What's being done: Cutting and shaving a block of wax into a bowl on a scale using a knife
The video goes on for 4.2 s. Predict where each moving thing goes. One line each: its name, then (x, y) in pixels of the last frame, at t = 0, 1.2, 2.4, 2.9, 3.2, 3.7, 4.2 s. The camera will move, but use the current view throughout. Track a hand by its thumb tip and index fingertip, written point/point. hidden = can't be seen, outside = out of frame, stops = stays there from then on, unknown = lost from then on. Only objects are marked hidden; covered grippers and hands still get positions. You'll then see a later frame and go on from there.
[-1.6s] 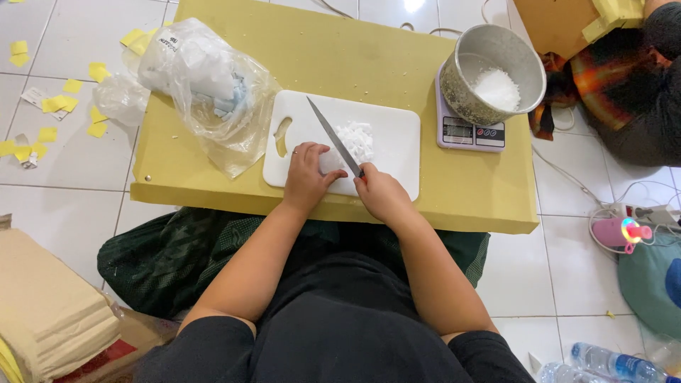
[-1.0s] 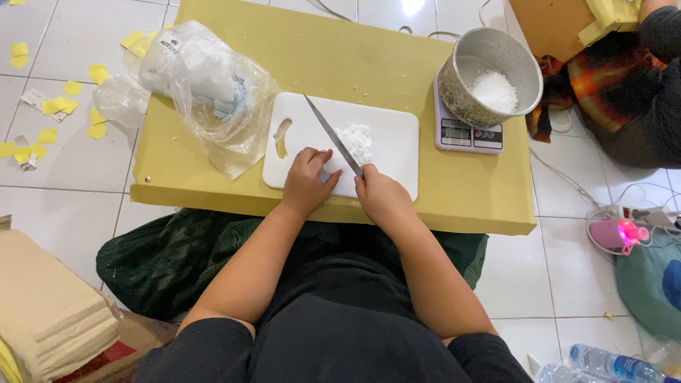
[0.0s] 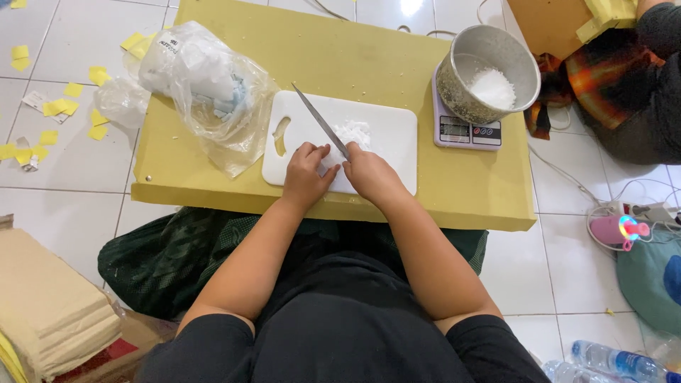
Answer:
kitchen knife with black and red handle: (336, 140) (344, 150) (343, 151) (338, 147) (341, 148) (339, 155) (350, 157)
white wax block: (331, 160) (331, 160) (330, 159) (331, 158) (324, 153) (313, 153) (320, 147)
left hand: (337, 164)/(327, 151) (337, 163)/(328, 151) (338, 164)/(328, 150) (337, 164)/(327, 150) (327, 154)/(322, 141) (293, 143)/(303, 136) (327, 155)/(310, 135)
right hand: (347, 167)/(352, 159) (348, 173)/(354, 154) (344, 173)/(353, 154) (339, 167)/(344, 151) (345, 172)/(345, 141) (348, 177)/(351, 166) (359, 179)/(364, 169)

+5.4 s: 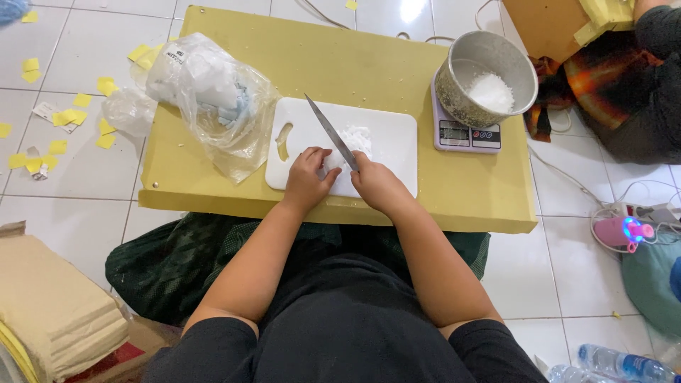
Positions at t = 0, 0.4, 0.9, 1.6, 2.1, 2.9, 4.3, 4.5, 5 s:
kitchen knife with black and red handle: (345, 152) (340, 145) (336, 142) (347, 144) (342, 151) (335, 143) (333, 145) (333, 146) (343, 144)
right hand: (353, 175)/(356, 157) (349, 172)/(349, 149) (352, 170)/(346, 147) (355, 168)/(356, 149) (354, 176)/(354, 158) (351, 169)/(346, 145) (352, 174)/(344, 149) (349, 173)/(343, 151) (352, 170)/(356, 154)

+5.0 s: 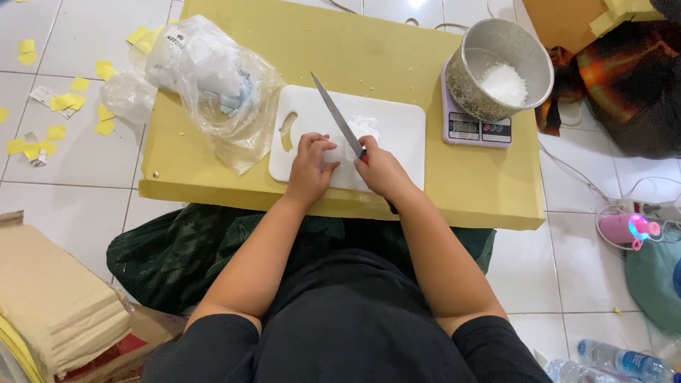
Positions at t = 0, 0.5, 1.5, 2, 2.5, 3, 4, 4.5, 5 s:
kitchen knife with black and red handle: (349, 136) (354, 141) (352, 151) (349, 147) (345, 143) (356, 154) (341, 141) (359, 148) (350, 147)
right hand: (358, 163)/(361, 147) (365, 165)/(365, 153) (360, 176)/(364, 169) (362, 175)/(366, 176) (354, 161)/(358, 166) (366, 182)/(370, 183) (349, 171)/(356, 166) (363, 174)/(370, 165) (364, 173)/(371, 175)

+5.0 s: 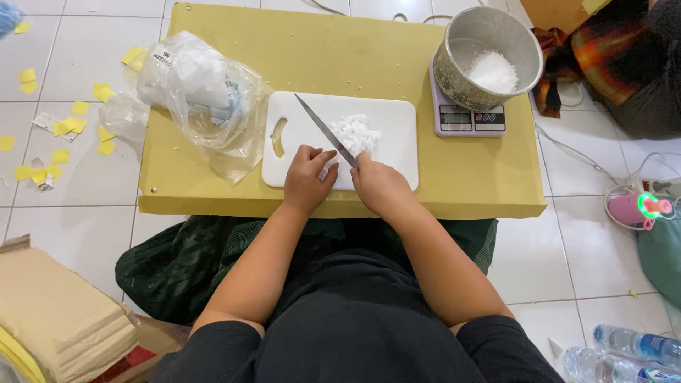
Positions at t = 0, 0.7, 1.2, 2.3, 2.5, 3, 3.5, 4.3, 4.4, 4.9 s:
kitchen knife with black and red handle: (340, 148) (331, 138) (342, 151) (340, 144) (337, 144) (332, 140) (330, 137) (336, 142) stops
right hand: (356, 174)/(363, 174) (346, 162)/(353, 162) (354, 178)/(363, 175) (353, 173)/(361, 171) (351, 173)/(359, 172) (350, 170)/(353, 168) (340, 167)/(349, 162) (347, 168)/(352, 166) (345, 169)/(352, 166) (340, 169)/(349, 163)

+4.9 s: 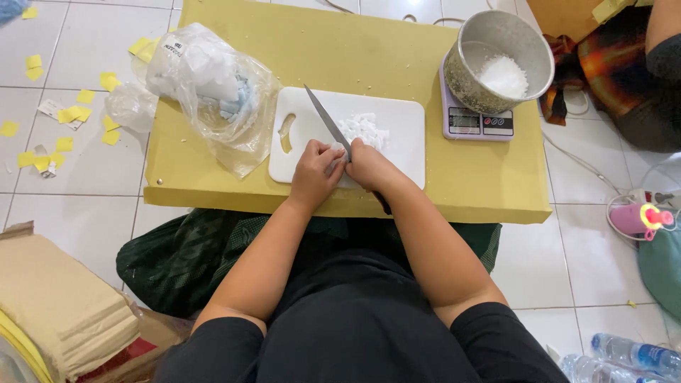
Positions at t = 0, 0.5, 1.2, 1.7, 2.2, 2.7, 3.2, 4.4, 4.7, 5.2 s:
kitchen knife with black and red handle: (342, 140) (350, 145) (349, 171) (350, 175) (360, 164) (363, 156) (362, 154) (365, 155) (362, 156) (358, 151)
white wax block: (335, 155) (323, 150) (298, 143) (299, 148) (316, 151) (327, 152) (335, 157) (338, 158) stops
left hand: (342, 161)/(340, 153) (329, 152)/(323, 140) (289, 148)/(286, 135) (292, 150)/(287, 140) (320, 149)/(322, 138) (339, 162)/(324, 136) (346, 164)/(335, 145) (349, 164)/(334, 146) (349, 163)/(341, 146) (350, 162)/(342, 146)
right hand: (348, 168)/(357, 162) (363, 172)/(370, 165) (364, 194)/(370, 186) (362, 197)/(369, 193) (371, 188)/(380, 182) (375, 185)/(382, 179) (374, 184)/(382, 179) (374, 183)/(383, 178) (372, 185)/(381, 180) (367, 179)/(374, 179)

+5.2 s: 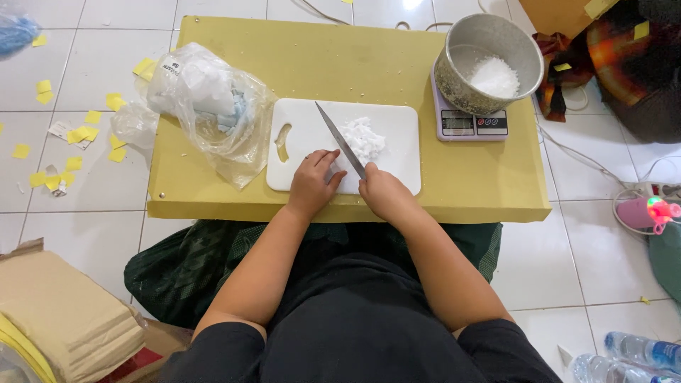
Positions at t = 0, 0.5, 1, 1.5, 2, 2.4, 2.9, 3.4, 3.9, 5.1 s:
kitchen knife with black and red handle: (352, 157) (348, 149) (346, 148) (340, 149) (352, 150) (347, 152) (341, 148) (337, 143) (349, 153) (335, 146)
right hand: (362, 184)/(370, 184) (356, 177)/(365, 174) (361, 173)/(359, 158) (349, 175)/(355, 167) (364, 174)/(369, 161) (365, 177)/(368, 170) (354, 167)/(363, 170) (349, 164)/(357, 164) (361, 176)/(368, 173) (350, 171)/(352, 161)

